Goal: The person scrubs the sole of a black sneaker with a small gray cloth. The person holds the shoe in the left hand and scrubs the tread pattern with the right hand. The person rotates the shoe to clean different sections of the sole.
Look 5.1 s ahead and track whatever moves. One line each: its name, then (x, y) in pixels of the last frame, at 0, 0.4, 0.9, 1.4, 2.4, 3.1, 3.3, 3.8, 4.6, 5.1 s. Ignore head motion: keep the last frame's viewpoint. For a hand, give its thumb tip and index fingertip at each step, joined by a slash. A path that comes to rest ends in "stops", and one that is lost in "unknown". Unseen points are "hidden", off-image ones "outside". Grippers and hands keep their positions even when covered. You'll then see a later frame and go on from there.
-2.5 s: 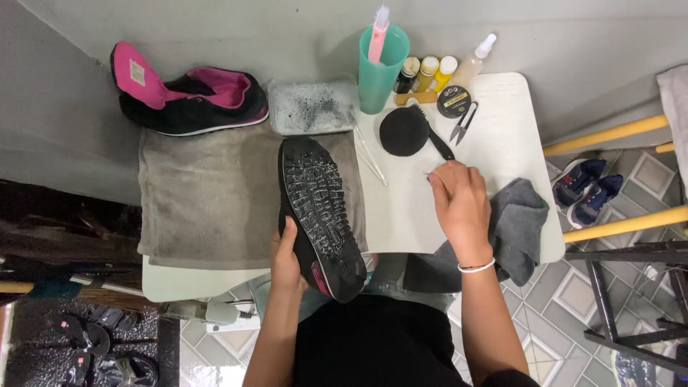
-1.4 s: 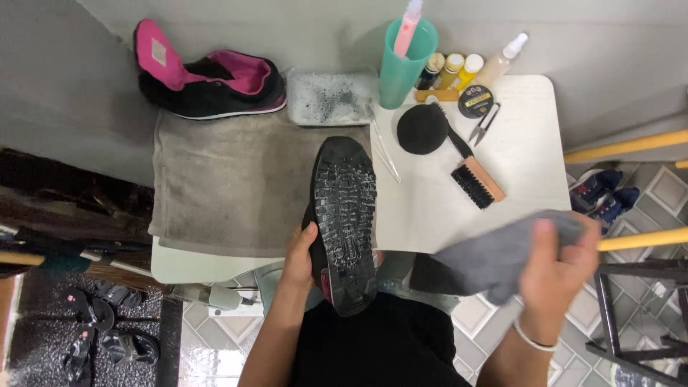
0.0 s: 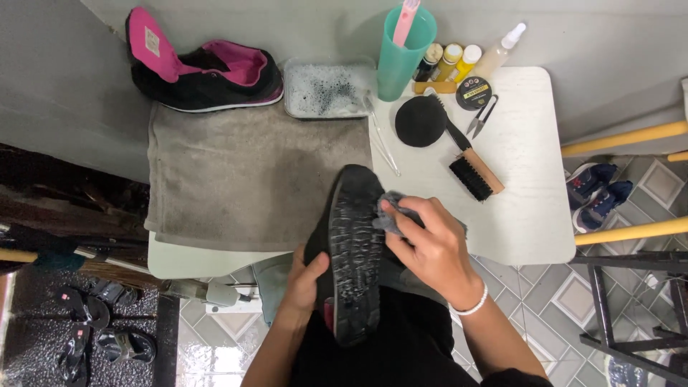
black sneaker with pink accents: (349, 254) (350, 244) (343, 239) (345, 234) (344, 229) (343, 221) (343, 219) (338, 216) stops
small gray cloth: (400, 218) (383, 221) (401, 218) (393, 215) (387, 213) (383, 216) (377, 220) (377, 216) (370, 221) (371, 226)
left hand: (331, 246)/(325, 275) (339, 246)/(331, 273) (329, 241)/(324, 271) (328, 238)/(325, 269) (340, 234)/(339, 266) (338, 234)/(336, 266) (340, 231)/(336, 264) (336, 233)/(333, 265) stops
right hand: (391, 220)/(389, 219) (388, 223)/(381, 221) (408, 194)/(404, 196) (390, 203)/(383, 195) (381, 200)/(375, 200) (376, 204)/(370, 204) (371, 205)/(363, 207) (370, 201)/(362, 198) (365, 211)/(355, 206) (366, 213)/(355, 211)

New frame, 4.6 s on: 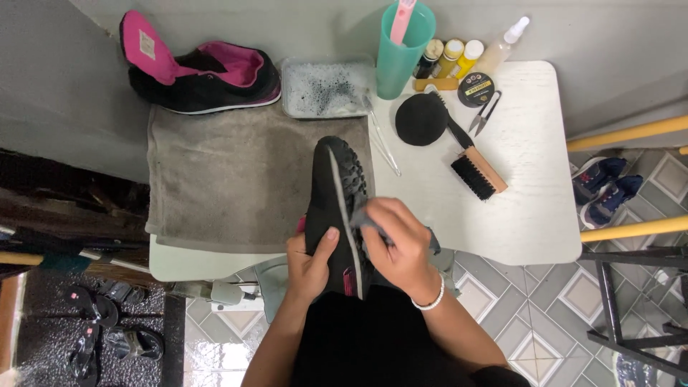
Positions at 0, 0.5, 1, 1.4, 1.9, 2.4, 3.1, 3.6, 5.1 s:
black sneaker with pink accents: (337, 215) (339, 215) (338, 222) (339, 224) (339, 224) (343, 211) (347, 215) (352, 215) (346, 217)
small gray cloth: (372, 223) (372, 227) (373, 219) (381, 219) (389, 216) (377, 214) (367, 220) (363, 228) (368, 228)
left hand: (331, 230)/(332, 261) (335, 231)/(334, 261) (323, 228)/(332, 251) (320, 224)/(331, 249) (319, 223)/(328, 253) (325, 216)/(332, 250) (332, 216)/(338, 251) (336, 210)/(344, 240) (334, 211)/(342, 249)
right hand: (366, 213)/(356, 208) (367, 215)/(355, 213) (372, 215)/(360, 206) (380, 209)/(369, 204) (390, 203)/(379, 198) (383, 212)/(370, 205) (373, 211)/(359, 212) (369, 229)/(357, 225) (364, 227)/(358, 225)

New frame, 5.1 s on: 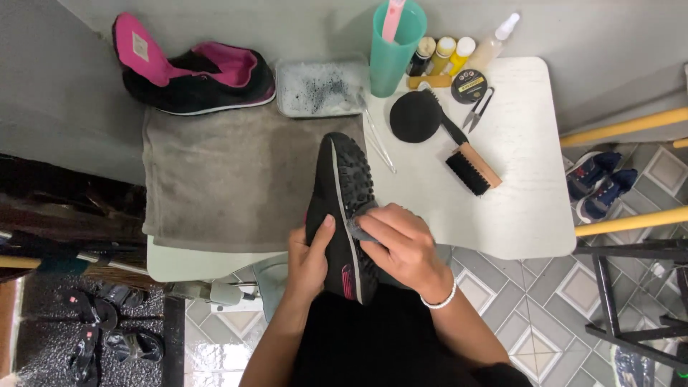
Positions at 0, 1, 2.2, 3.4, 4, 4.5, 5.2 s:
black sneaker with pink accents: (342, 216) (337, 217) (353, 229) (354, 229) (343, 234) stops
small gray cloth: (364, 226) (368, 230) (397, 261) (383, 238) (367, 232) (380, 240) (377, 242)
left hand: (330, 210)/(339, 248) (316, 213)/(329, 238) (315, 229)/(334, 217) (342, 228)/(341, 258) (325, 221)/(335, 250) (324, 225)/(335, 246) (322, 227)/(337, 239)
right hand: (360, 226)/(354, 223) (371, 220)/(361, 218) (391, 233)/(384, 220) (382, 230)/(379, 224) (360, 229)/(354, 224) (373, 231)/(393, 185) (365, 238)/(380, 193)

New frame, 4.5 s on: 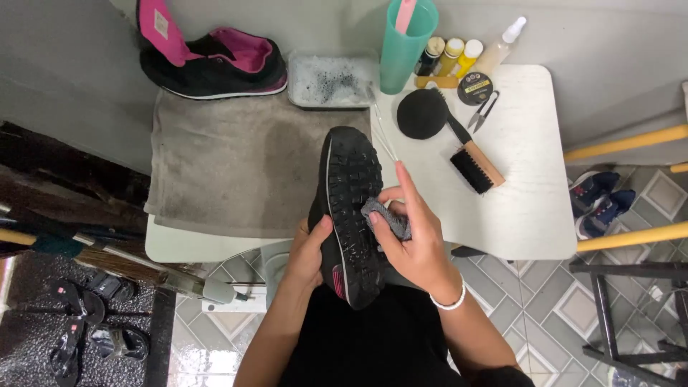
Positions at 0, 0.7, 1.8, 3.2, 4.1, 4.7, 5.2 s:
black sneaker with pink accents: (348, 216) (346, 218) (346, 219) (347, 209) (349, 219) (347, 215) (340, 205)
small gray cloth: (386, 219) (382, 222) (374, 228) (360, 218) (367, 187) (351, 209) (358, 220)
left hand: (329, 206)/(339, 228) (327, 209)/(341, 222) (323, 207)/(342, 217) (343, 209)/(345, 239) (339, 208)/(338, 236) (334, 208)/(337, 239) (330, 212)/(335, 240)
right hand: (379, 212)/(401, 163) (370, 219)/(388, 172) (364, 225)/(365, 223) (359, 220)/(351, 217) (371, 185)/(359, 179) (356, 216)/(347, 212) (357, 226)/(352, 221)

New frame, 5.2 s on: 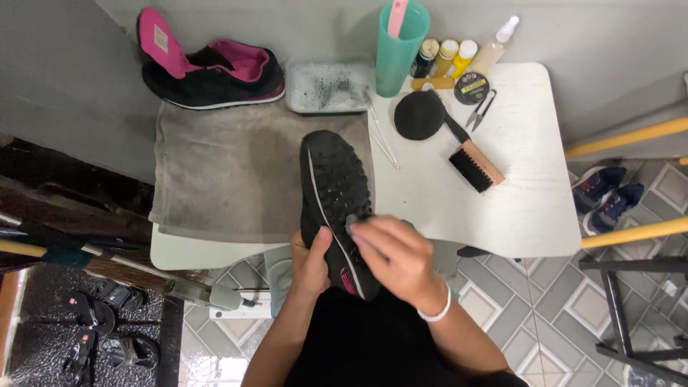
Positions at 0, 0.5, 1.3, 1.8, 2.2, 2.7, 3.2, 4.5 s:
small gray cloth: (355, 227) (360, 221) (356, 222) (365, 225) (346, 235) (348, 232) (360, 208) (360, 209)
left hand: (328, 220)/(333, 247) (324, 223)/(329, 246) (314, 224)/(327, 233) (316, 211)/(331, 221) (323, 211)/(330, 232) (323, 215)/(329, 240) (333, 218)/(334, 244) (299, 225)/(318, 202)
right hand: (354, 233)/(349, 228) (359, 228)/(351, 225) (352, 224)/(345, 220) (361, 217)/(351, 217) (343, 233)/(332, 232) (342, 233)/(339, 231) (361, 199)/(355, 196) (361, 211)/(352, 205)

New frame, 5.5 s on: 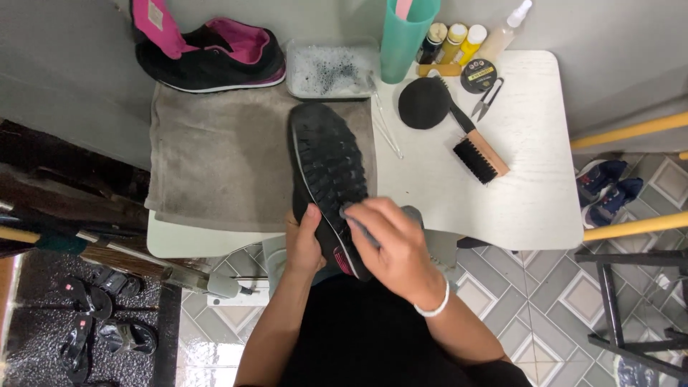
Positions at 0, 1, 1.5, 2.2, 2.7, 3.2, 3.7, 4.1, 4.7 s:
left hand: (315, 193)/(328, 211) (316, 189)/(335, 204) (312, 189)/(335, 191) (317, 184)/(332, 203) (311, 192)/(333, 186) (297, 197)/(314, 180) (302, 198)/(318, 179) (303, 196)/(320, 180) (316, 190)/(332, 201)
right hand: (352, 218)/(345, 214) (361, 207)/(345, 208) (352, 209)/(344, 206) (349, 222)/(344, 218) (350, 226)/(342, 222) (357, 225)/(346, 228) (359, 229)/(347, 229) (355, 223)/(340, 222) (362, 217)/(353, 214)

